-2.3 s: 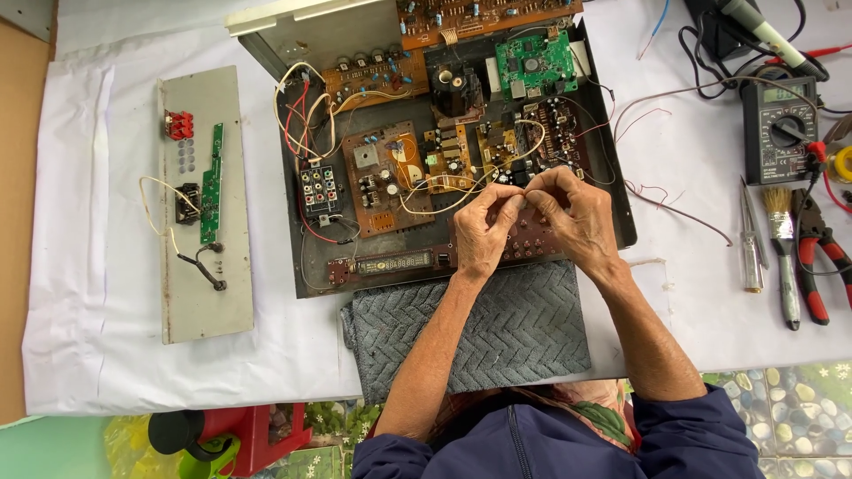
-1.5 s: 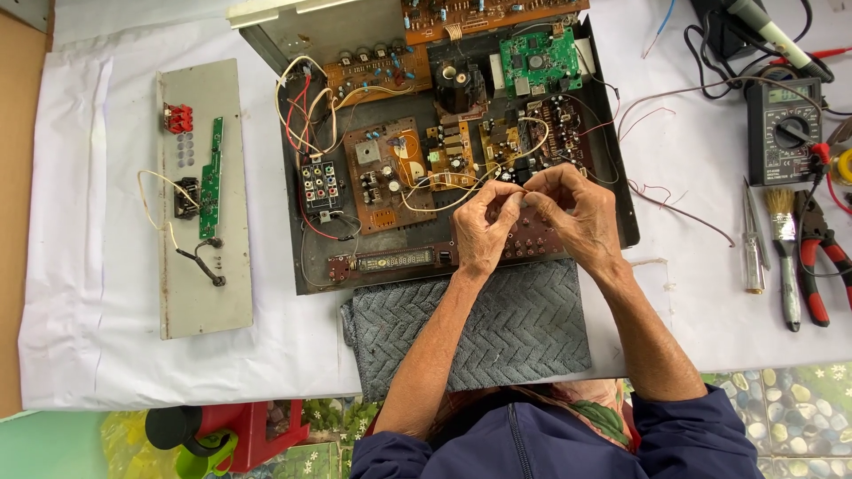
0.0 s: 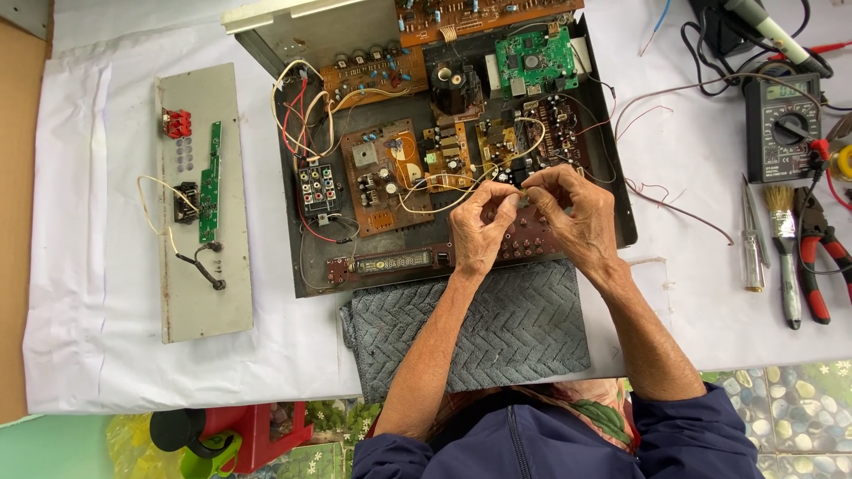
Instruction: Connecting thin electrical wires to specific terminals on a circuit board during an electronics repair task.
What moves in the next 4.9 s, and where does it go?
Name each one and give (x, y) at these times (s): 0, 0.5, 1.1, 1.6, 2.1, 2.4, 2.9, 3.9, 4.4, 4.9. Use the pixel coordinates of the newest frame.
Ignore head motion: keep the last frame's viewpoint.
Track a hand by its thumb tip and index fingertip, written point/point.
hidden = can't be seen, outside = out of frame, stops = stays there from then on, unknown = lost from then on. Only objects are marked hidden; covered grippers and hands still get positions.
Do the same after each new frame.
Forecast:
right hand: (528, 185)/(527, 183) (530, 186)/(526, 185) (516, 198)/(523, 186) (519, 194)/(526, 189) (522, 191)/(525, 187) (527, 187)/(529, 186) (521, 192)/(526, 186) (526, 191)/(528, 188) (519, 198)/(524, 187) (526, 188)/(529, 190)

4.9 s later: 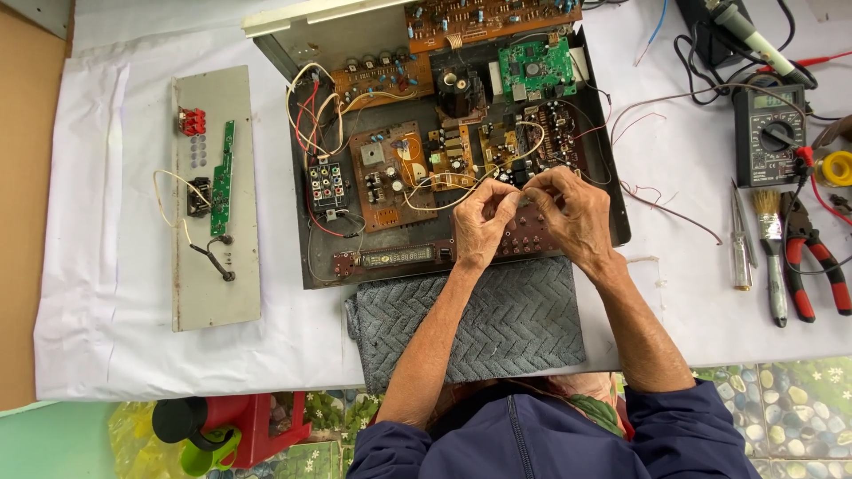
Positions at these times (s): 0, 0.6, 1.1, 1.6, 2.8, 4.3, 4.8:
left hand: (518, 192)/(520, 198) (514, 193)/(516, 199) (515, 194)/(517, 202) (512, 192)/(515, 198) (517, 192)/(517, 195) (499, 185)/(501, 185) (500, 187)/(504, 187)
right hand: (526, 185)/(528, 187) (524, 187)/(523, 184) (526, 188)/(520, 183) (527, 185)/(521, 185) (527, 184)/(529, 184) (633, 104)/(631, 98) (614, 128)/(612, 118)

